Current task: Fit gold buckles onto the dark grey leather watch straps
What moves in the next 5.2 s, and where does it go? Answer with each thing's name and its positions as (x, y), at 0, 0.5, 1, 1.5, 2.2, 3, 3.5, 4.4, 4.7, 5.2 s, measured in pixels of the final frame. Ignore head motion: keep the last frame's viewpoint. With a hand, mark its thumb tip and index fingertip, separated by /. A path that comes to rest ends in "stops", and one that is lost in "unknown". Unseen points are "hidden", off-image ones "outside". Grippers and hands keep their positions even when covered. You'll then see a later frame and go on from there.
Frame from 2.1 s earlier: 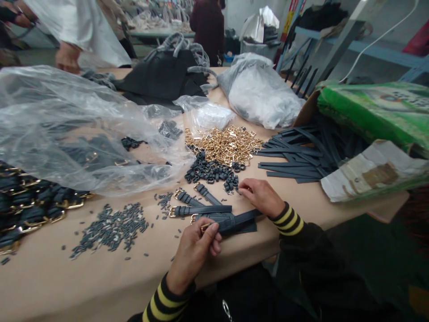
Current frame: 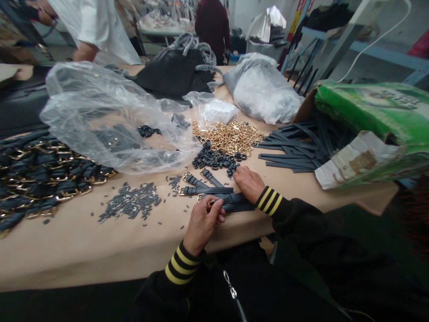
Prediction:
dark grey leather strap with gold buckle: (230, 199) (229, 201) (231, 192) (228, 194) (229, 197) (233, 195) (234, 202) (232, 204) (235, 203) (238, 214)
left hand: (224, 200)/(222, 205) (221, 201)/(220, 206) (223, 197)/(221, 201) (226, 202)/(225, 206) (229, 201)/(229, 206) (231, 201)/(232, 206) (230, 204)/(232, 211) (238, 216)/(231, 211) (231, 209)/(228, 213) (234, 214)/(230, 218)
right hand: (237, 177)/(235, 181) (242, 185)/(240, 186) (240, 197)/(240, 198) (232, 201)/(234, 202) (233, 200)/(227, 198) (237, 200)/(234, 198) (238, 208)/(237, 203) (230, 213)/(230, 214) (242, 201)/(236, 189) (245, 217)/(249, 226)

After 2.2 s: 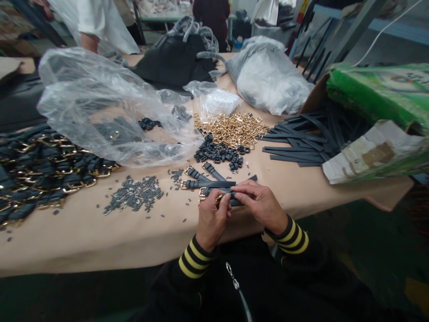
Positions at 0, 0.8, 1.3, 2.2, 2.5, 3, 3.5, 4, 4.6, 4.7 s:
dark grey leather strap with gold buckle: (231, 191) (235, 189) (236, 196) (234, 198) (237, 197) (240, 208) (237, 210) hidden hidden hidden
dark grey leather strap with gold buckle: (208, 184) (208, 184) (208, 184) (208, 184) (208, 184) (208, 184) (208, 184) (203, 184) (216, 187) (219, 188)
dark grey leather strap with gold buckle: hidden (224, 191) (224, 191) (224, 191) (224, 191) (224, 191) (224, 191) (224, 191) (214, 188) (215, 190)
dark grey leather strap with gold buckle: (235, 200) (235, 200) (235, 200) (235, 200) (235, 200) (235, 200) (235, 200) (235, 200) (215, 198) (213, 199)
left hand: (231, 195)/(230, 200) (233, 195)/(233, 200) (232, 198)/(234, 205) (240, 210)/(233, 205) (233, 204)/(230, 207) (236, 208)/(232, 212) (235, 209)/(233, 216) (189, 182)/(188, 176) (208, 174)/(208, 166) (208, 175)/(208, 168)
right hand: (235, 194)/(229, 192) (239, 194)/(236, 192) (240, 202)/(239, 197) (232, 207)/(232, 208) (245, 195)/(238, 183) (247, 212)/(251, 221) (241, 212)/(245, 218) (219, 185)/(218, 185) (225, 186)/(221, 177) (222, 206)/(227, 177)

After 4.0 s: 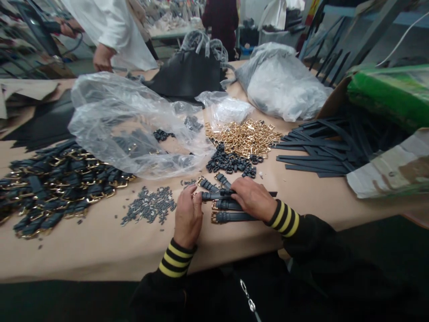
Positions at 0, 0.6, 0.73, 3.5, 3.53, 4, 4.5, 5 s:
dark grey leather strap: hidden hidden hidden (290, 165) (290, 164) (241, 203) (253, 216) (255, 213)
dark grey leather strap with gold buckle: (217, 196) (230, 199) (233, 199) hidden hidden hidden hidden hidden
left hand: (203, 194)/(202, 188) (222, 186)/(222, 177) (222, 187)/(221, 179) (214, 200)/(215, 194) (214, 200)/(215, 194) (235, 195)/(237, 209) (237, 198)/(236, 199) (226, 202)/(229, 199)
right hand: (234, 198)/(232, 197) (240, 198)/(235, 188) (236, 220)/(242, 189) (290, 151)/(286, 152) (289, 150)/(285, 151) (245, 206)/(244, 207) (243, 209)/(242, 210) (244, 204)/(242, 206)

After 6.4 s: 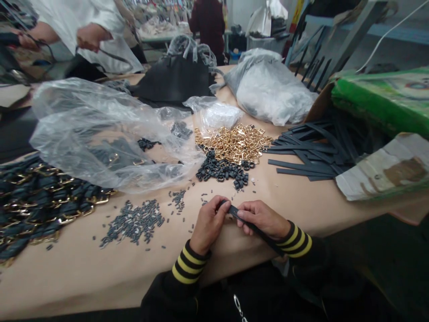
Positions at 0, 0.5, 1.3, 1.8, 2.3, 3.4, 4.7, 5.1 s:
dark grey leather strap: (249, 224) (260, 218) (239, 209) (235, 204) (274, 207) (276, 212) (271, 247) (251, 213)
left hand: (227, 201)/(229, 204) (223, 183)/(224, 184) (238, 210)/(233, 206) (234, 193)/(232, 204) (254, 143)/(244, 140) (236, 196)/(237, 196) (238, 223)/(245, 222) (236, 218)/(235, 219)
right hand: (236, 212)/(238, 222) (246, 204)/(241, 203) (241, 211)/(244, 221) (237, 202)/(241, 207) (269, 176)/(265, 181) (268, 184)/(265, 189) (244, 209)/(243, 222) (236, 213)/(241, 217)

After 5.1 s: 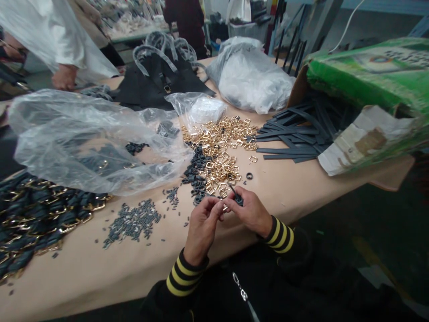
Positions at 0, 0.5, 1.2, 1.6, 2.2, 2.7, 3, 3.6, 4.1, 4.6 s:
dark grey leather strap: (237, 198) (236, 202) (223, 211) (219, 209) (222, 209) (217, 207) (215, 206) (226, 228) (235, 231) (230, 229)
gold buckle: (225, 207) (218, 200) (230, 214) (223, 214) (226, 214) (226, 211) (226, 209) (233, 225) (222, 230) (218, 229)
left hand: (224, 204)/(224, 205) (218, 205)/(217, 198) (228, 209)/(223, 209) (223, 211)/(227, 211) (217, 206)/(220, 209) (226, 208)/(222, 208) (223, 206)/(218, 206) (218, 226)/(231, 225) (230, 233)/(224, 234) (228, 229)/(221, 230)
right hand: (224, 200)/(229, 203) (235, 199)/(238, 209) (229, 212)/(229, 209) (228, 213)/(221, 211) (230, 213)/(229, 215) (230, 212)/(228, 210) (229, 214)/(229, 206) (234, 228)/(237, 222) (236, 233)/(235, 231) (232, 232)/(237, 232)

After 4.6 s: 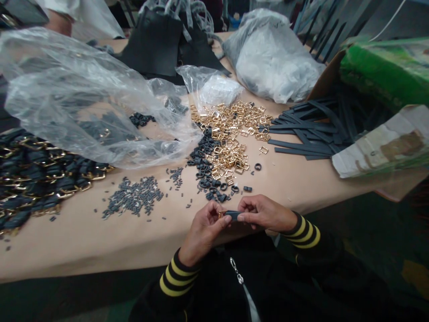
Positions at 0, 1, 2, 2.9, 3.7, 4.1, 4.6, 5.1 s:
dark grey leather strap: (234, 216) (224, 200) (233, 194) (236, 197) (235, 201) (241, 210) (237, 206) (234, 202)
gold buckle: (221, 215) (206, 205) (215, 206) (214, 207) (217, 210) (223, 213) (224, 207) (219, 202)
left hand: (233, 216)/(224, 216) (218, 201)/(219, 210) (225, 202)/(226, 208) (225, 201)/(231, 209) (232, 208)/(231, 209) (237, 211)/(234, 216) (237, 208)/(236, 209) (235, 201)/(232, 210)
right hand: (236, 219)/(240, 219) (231, 195)/(233, 199) (234, 199)/(236, 198) (231, 205)/(231, 201) (243, 194)/(240, 189) (249, 215)/(257, 223) (242, 211)/(249, 217) (240, 209)/(241, 216)

